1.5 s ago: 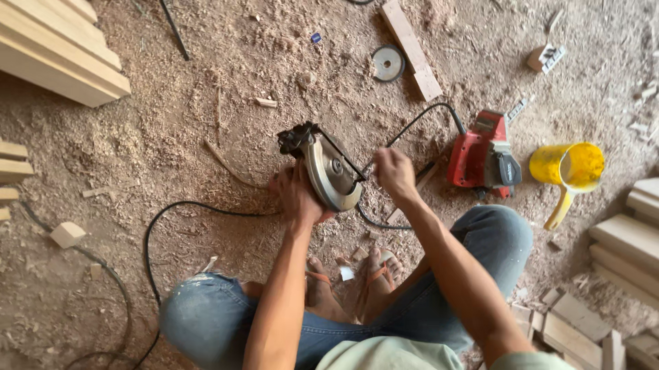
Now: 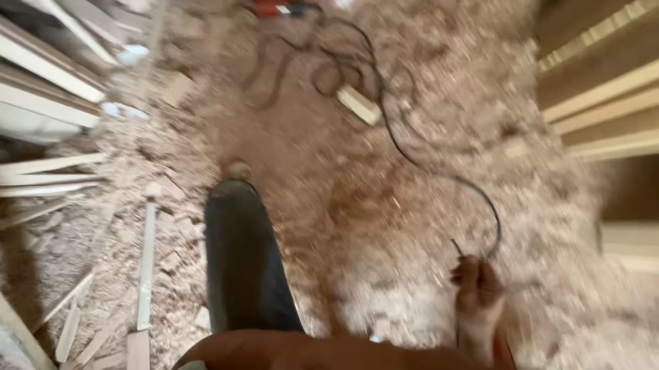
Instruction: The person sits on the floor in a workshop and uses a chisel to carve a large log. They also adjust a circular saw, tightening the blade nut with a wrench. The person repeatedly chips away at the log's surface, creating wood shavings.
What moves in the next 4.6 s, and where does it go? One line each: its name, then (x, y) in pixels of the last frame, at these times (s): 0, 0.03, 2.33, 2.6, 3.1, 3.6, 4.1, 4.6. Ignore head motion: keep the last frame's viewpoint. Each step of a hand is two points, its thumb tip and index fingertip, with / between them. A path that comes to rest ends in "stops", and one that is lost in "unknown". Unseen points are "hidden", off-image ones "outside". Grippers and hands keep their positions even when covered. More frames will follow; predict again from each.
small metal wrench: (457, 249) (456, 229) hidden hidden hidden hidden hidden hidden
left hand: (414, 331)/(428, 332) (396, 302)/(411, 303) unknown
right hand: (474, 256)/(461, 259) (470, 238)/(458, 240) outside outside outside outside outside outside

